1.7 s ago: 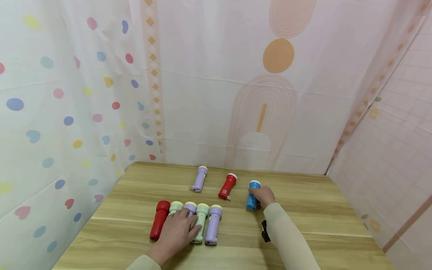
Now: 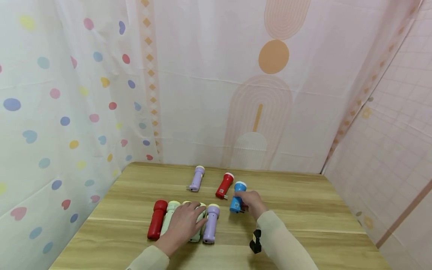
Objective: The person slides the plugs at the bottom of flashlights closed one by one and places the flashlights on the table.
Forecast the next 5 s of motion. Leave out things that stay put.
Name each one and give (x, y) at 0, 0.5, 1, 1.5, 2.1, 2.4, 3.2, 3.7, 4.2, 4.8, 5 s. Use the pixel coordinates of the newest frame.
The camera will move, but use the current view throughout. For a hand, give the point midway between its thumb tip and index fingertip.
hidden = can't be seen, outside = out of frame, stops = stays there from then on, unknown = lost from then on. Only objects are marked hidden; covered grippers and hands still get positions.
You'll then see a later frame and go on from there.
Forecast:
blue flashlight: (238, 197) (237, 199) (233, 199) (230, 200) (229, 202) (229, 202) (226, 203) stops
left hand: (197, 212) (202, 210) (207, 210) (211, 210) (214, 211) (216, 212) (215, 214) stops
right hand: (230, 195) (228, 196) (225, 197) (220, 198) (219, 199) (217, 199) (215, 201) stops

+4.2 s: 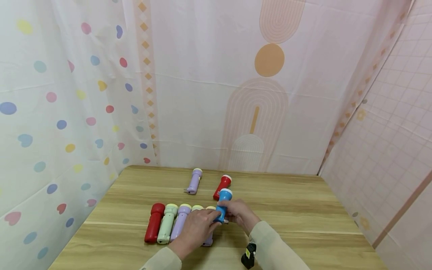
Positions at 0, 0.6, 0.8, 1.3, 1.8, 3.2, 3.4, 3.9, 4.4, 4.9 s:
blue flashlight: (223, 205) (223, 206) (223, 207) (223, 206) (223, 207) (223, 207) (223, 207) (223, 208) (225, 209) (226, 214)
left hand: (211, 218) (211, 218) (211, 218) (211, 219) (212, 219) (210, 218) (209, 218) (210, 218) (204, 216) (196, 216)

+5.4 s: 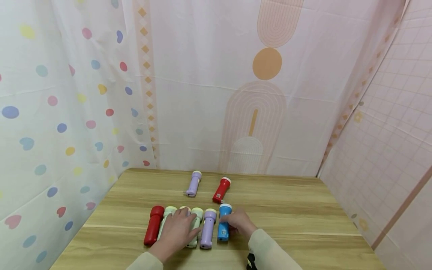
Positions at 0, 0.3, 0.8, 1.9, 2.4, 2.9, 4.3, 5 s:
red flashlight with white rim: (221, 190) (221, 190) (221, 190) (221, 190) (221, 190) (221, 190) (230, 195) (238, 198)
right hand: (216, 218) (214, 221) (215, 221) (226, 197) (222, 192) (215, 188) (220, 193) (227, 195)

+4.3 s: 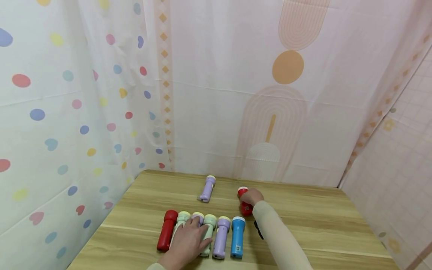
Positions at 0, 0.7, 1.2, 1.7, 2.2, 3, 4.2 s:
red flashlight with white rim: (245, 202) (253, 206) (256, 202) (255, 198) (248, 199) (234, 205) (228, 209)
left hand: (200, 233) (200, 232) (200, 232) (201, 230) (208, 221) (215, 218) (217, 220)
right hand: (234, 199) (242, 202) (245, 199) (243, 195) (236, 196) (222, 203) (215, 207)

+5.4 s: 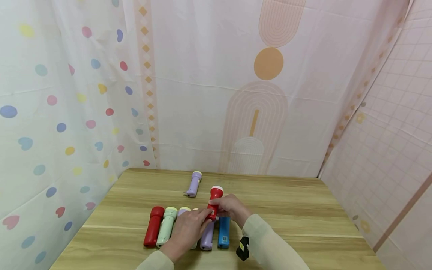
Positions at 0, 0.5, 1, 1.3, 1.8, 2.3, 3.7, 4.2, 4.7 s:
red flashlight with white rim: (215, 203) (215, 204) (215, 204) (215, 204) (215, 204) (216, 204) (235, 204) (241, 215) (239, 225)
left hand: (203, 214) (202, 215) (202, 215) (202, 215) (202, 215) (202, 215) (190, 226) stops
right hand: (202, 203) (202, 204) (202, 203) (203, 203) (203, 203) (204, 203) (223, 203) (230, 213) (228, 221)

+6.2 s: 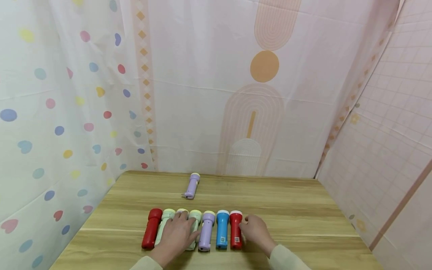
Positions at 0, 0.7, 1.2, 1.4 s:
left hand: (188, 226) (184, 206) (179, 191) (180, 188)
right hand: (232, 221) (213, 225) (211, 228) (211, 228)

